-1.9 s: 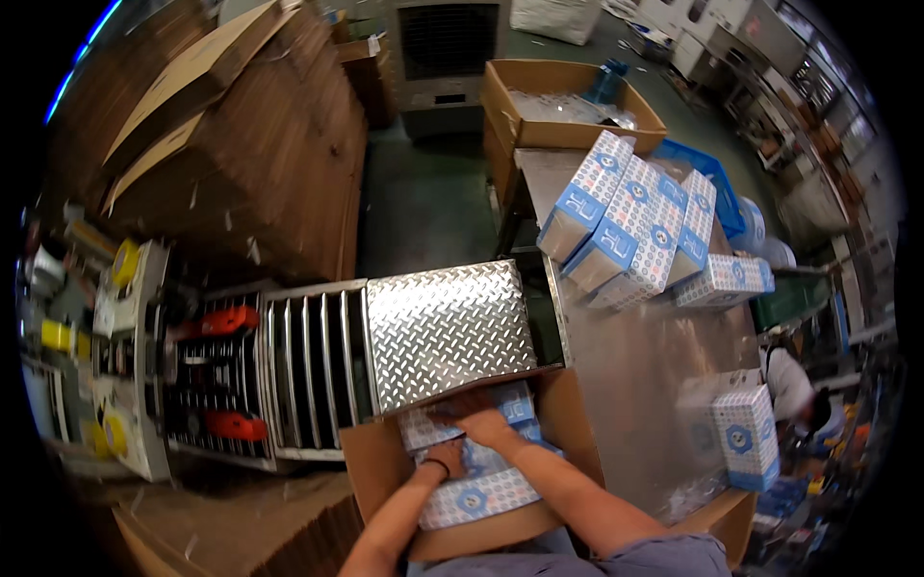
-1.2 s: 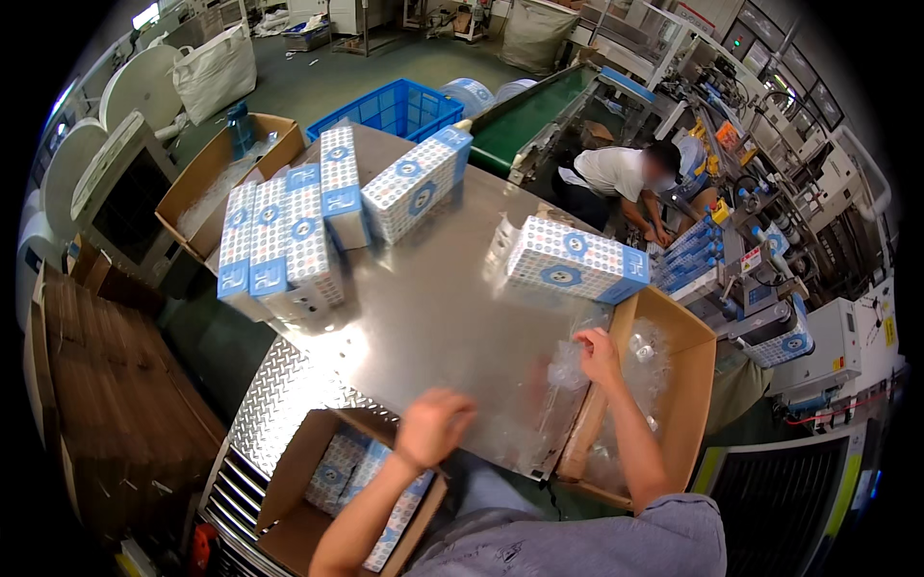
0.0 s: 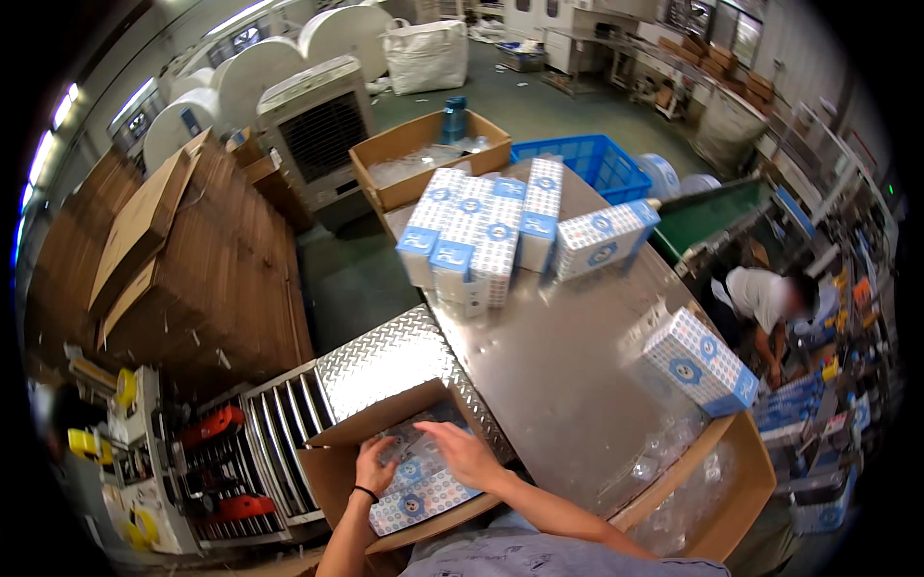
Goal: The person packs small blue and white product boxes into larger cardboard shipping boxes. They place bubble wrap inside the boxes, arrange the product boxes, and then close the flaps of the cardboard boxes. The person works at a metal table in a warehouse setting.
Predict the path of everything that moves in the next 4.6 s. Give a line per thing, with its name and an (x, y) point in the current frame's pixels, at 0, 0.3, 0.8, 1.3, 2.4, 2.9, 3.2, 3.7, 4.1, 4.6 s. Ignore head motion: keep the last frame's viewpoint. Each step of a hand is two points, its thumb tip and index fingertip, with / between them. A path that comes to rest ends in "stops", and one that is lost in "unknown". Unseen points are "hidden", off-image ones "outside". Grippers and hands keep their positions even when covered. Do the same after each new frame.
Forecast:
brown cardboard shipping box: (397, 469) (397, 469) (397, 469) (397, 469) (397, 469) (394, 477) (397, 471) (397, 472) (401, 472) (264, 450)
blue and white product pack: (603, 238) (603, 238) (583, 263) (589, 346) (414, 490) (409, 471) (409, 471) (409, 471) hidden hidden
blue and white product pack: (498, 238) (498, 238) (488, 238) (486, 298) (380, 454) (365, 442) (365, 442) hidden hidden hidden
left hand: (393, 463)/(386, 443) (379, 452)/(384, 449) (478, 299)/(463, 292) (498, 336)/(452, 286) (425, 504)/(422, 464) (345, 513)/(331, 486) (437, 480)/(432, 448) (425, 550)/(422, 514) (358, 476)/(349, 460) (275, 447)/(256, 424)
right hand: (438, 445)/(428, 424) (492, 344)/(483, 336) (584, 286)/(568, 252) (585, 372)/(558, 323) (412, 448)/(381, 411) (466, 403)/(463, 388) (429, 426)/(406, 412) (447, 453)/(434, 446) (480, 429)/(486, 415) (356, 424)/(372, 413)

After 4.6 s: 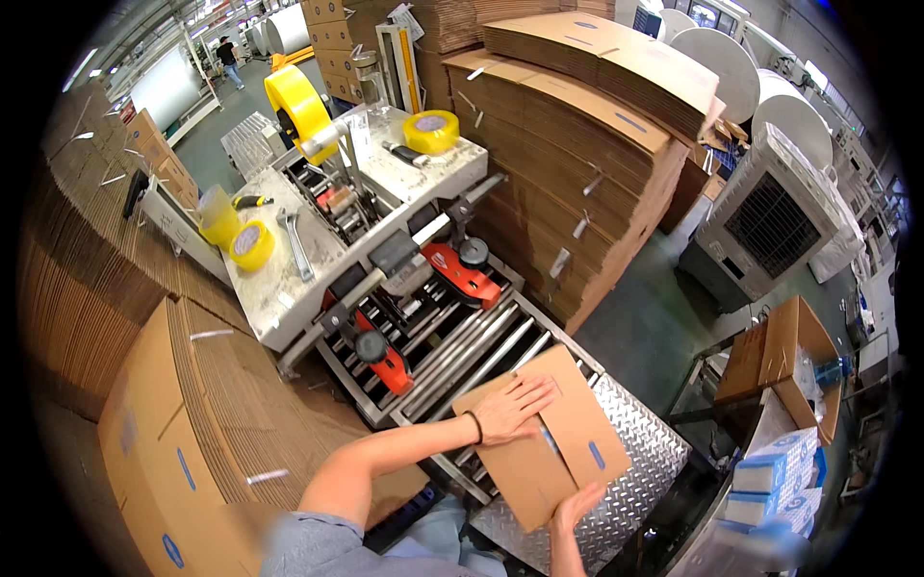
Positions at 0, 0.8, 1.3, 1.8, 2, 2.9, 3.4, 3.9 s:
brown cardboard shipping box: (541, 436) (403, 356) (403, 356) (403, 356) hidden hidden hidden hidden
brown cardboard shipping box: (166, 454) (166, 454) (166, 504) hidden hidden outside outside outside
left hand: (540, 431)/(555, 393) (526, 384)/(530, 367) outside/(289, 560) unknown
right hand: (593, 487)/(602, 484) (509, 391)/(520, 377) (561, 541)/(568, 528) (624, 550)/(631, 540) outside/(689, 554) outside outside outside/(670, 574)

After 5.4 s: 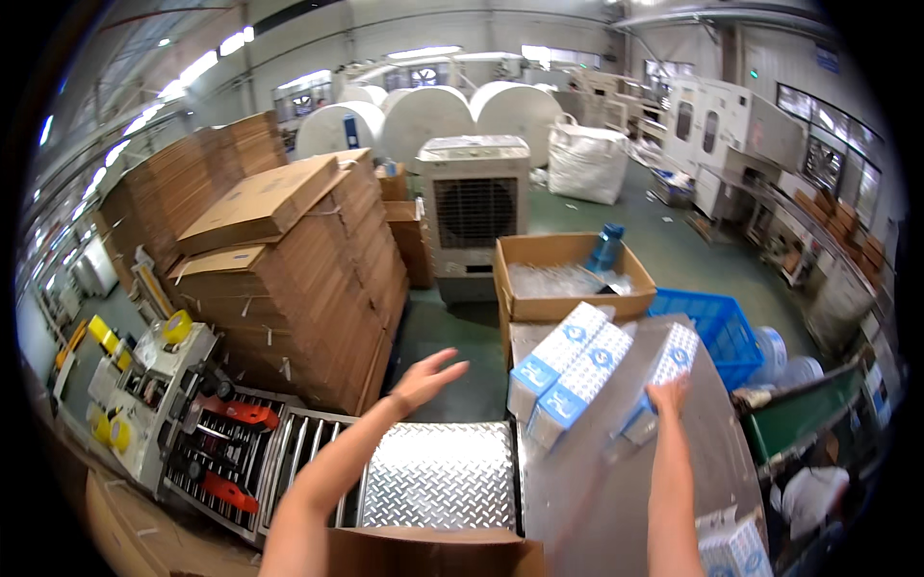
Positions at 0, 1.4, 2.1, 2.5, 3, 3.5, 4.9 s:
blue and white product pack: (556, 358) (614, 519) (441, 564) outside hidden hidden hidden
blue and white product pack: (580, 382) (646, 471) (655, 495) (546, 554) outside outside outside
blue and white product pack: (661, 378) (696, 456) (696, 456) (696, 456) (696, 456) (687, 442) (499, 547)
blue and white product pack: hidden hidden hidden (846, 404) (846, 404) (846, 404) (655, 450)
left hand: (456, 371)/(447, 357) (625, 529)/(658, 501) outside/(370, 544) outside/(424, 574) outside (451, 570)/(461, 558) outside/(402, 531)
right hand: (643, 384)/(684, 368) (647, 493)/(673, 442) (649, 506)/(696, 457) outside/(401, 525) outside/(422, 568) (658, 454)/(678, 414) (616, 466)/(634, 419)

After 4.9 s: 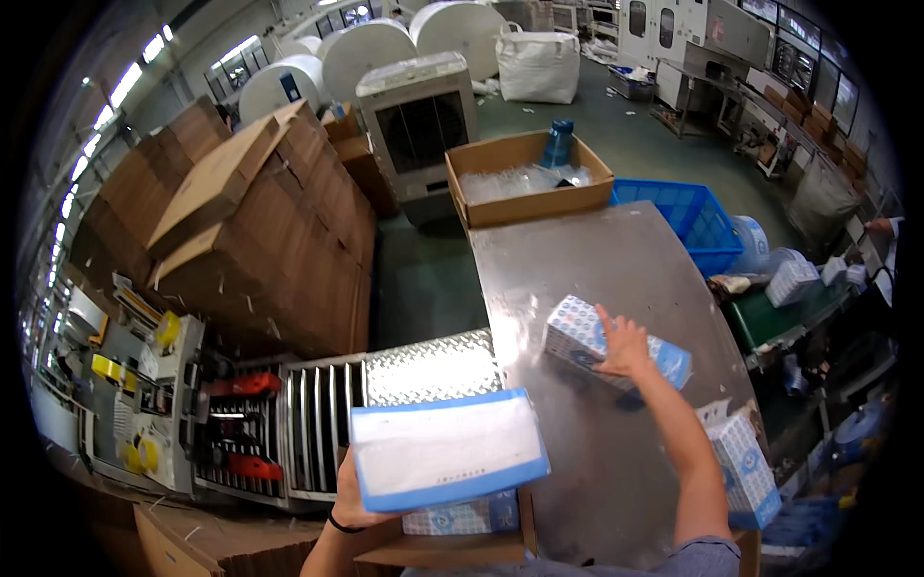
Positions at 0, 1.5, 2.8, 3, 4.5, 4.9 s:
blue and white product pack: (448, 450) (450, 498) hidden hidden hidden hidden
blue and white product pack: (618, 343) (445, 466) (487, 502) (487, 502) hidden hidden
blue and white product pack: (791, 280) (791, 280) (791, 280) (791, 280) (737, 365) (473, 495)
blue and white product pack: hidden (733, 308) (733, 308) (733, 308) (679, 329) (662, 401)
left hand: (409, 506)/(386, 450) (432, 470)/(419, 465) (432, 461)/(430, 454) (430, 438)/(432, 434) (440, 331)/(442, 301) (400, 502)/(390, 457)
right hand: (599, 364)/(610, 313) (481, 465)/(493, 443) (701, 513)/(710, 504) (561, 504)/(571, 483) (614, 341)/(622, 294) (641, 390)/(671, 340)

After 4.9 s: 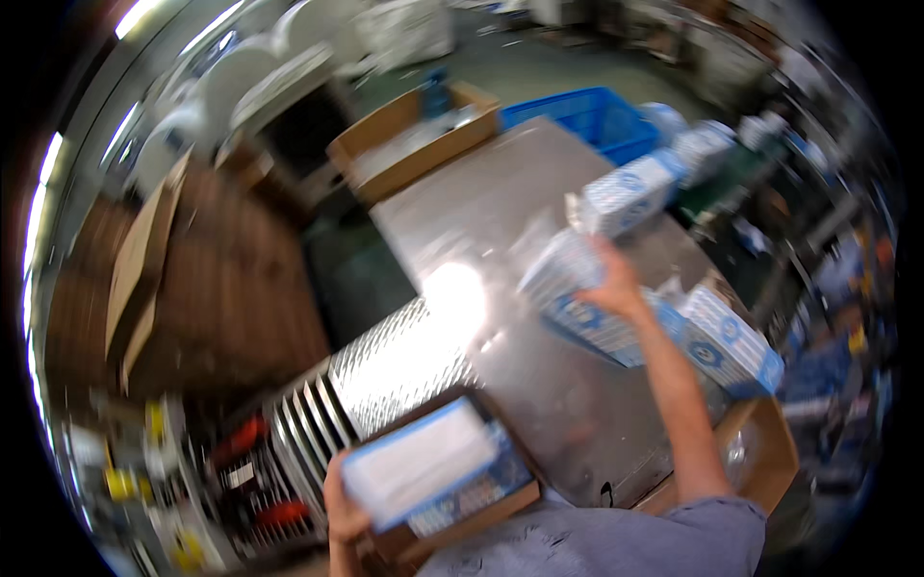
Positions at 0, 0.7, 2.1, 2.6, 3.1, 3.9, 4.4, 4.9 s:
brown cardboard shipping box: (433, 476) (433, 476) (425, 472) (322, 465) (238, 478) (231, 489) hidden hidden
blue and white product pack: (419, 462) (437, 479) hidden hidden hidden hidden hidden hidden
blue and white product pack: (595, 300) (391, 463) hidden hidden hidden hidden hidden hidden
blue and white product pack: (628, 195) (628, 195) (628, 195) (628, 195) (628, 195) (441, 258) (554, 279) (570, 280)
left hand: (385, 492)/(357, 453) (436, 515)/(421, 481) (398, 475)/(379, 459) (303, 452)/(287, 434) (252, 478)/(233, 466) (327, 527)/(324, 524) unknown
right hand: (575, 297)/(587, 238) (403, 472)/(378, 447) (487, 420)/(487, 400) (391, 441)/(409, 425) (280, 448)/(282, 433) (454, 269)/(429, 235) (550, 272)/(537, 277) (552, 377)/(543, 347)

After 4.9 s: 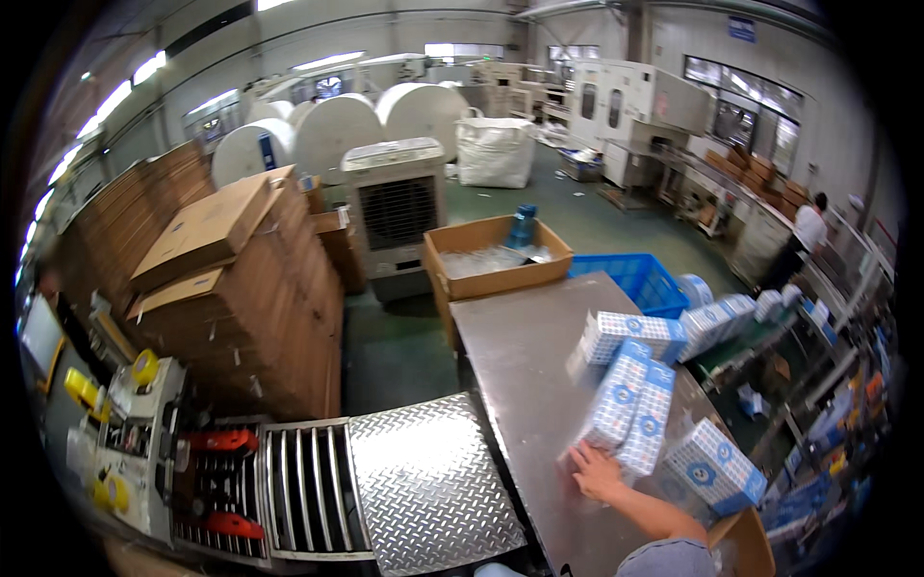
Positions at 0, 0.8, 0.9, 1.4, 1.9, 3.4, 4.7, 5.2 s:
brown cardboard shipping box: hidden (174, 487) (248, 458) (394, 473) (437, 511) (466, 516) (451, 529) (451, 529)
blue and white product pack: (614, 397) (584, 401) (584, 401) (584, 401) (584, 401) (584, 401) (498, 413) (471, 530)
blue and white product pack: (703, 329) (703, 329) (703, 329) (703, 329) (703, 329) (703, 329) (550, 404) (368, 512)
left hand: outside (130, 516)/(116, 501) (154, 458)/(141, 443) (318, 429)/(283, 442) (380, 557)/(351, 495) (377, 517)/(356, 490) (370, 460)/(354, 411) (462, 560)/(455, 538)
right hand: (575, 476)/(575, 449) (398, 487)/(386, 426) (385, 483)/(382, 444) (415, 459)/(437, 463) (481, 514)/(485, 513) (379, 560)/(394, 556) (553, 425)/(569, 377) (428, 515)/(404, 486)

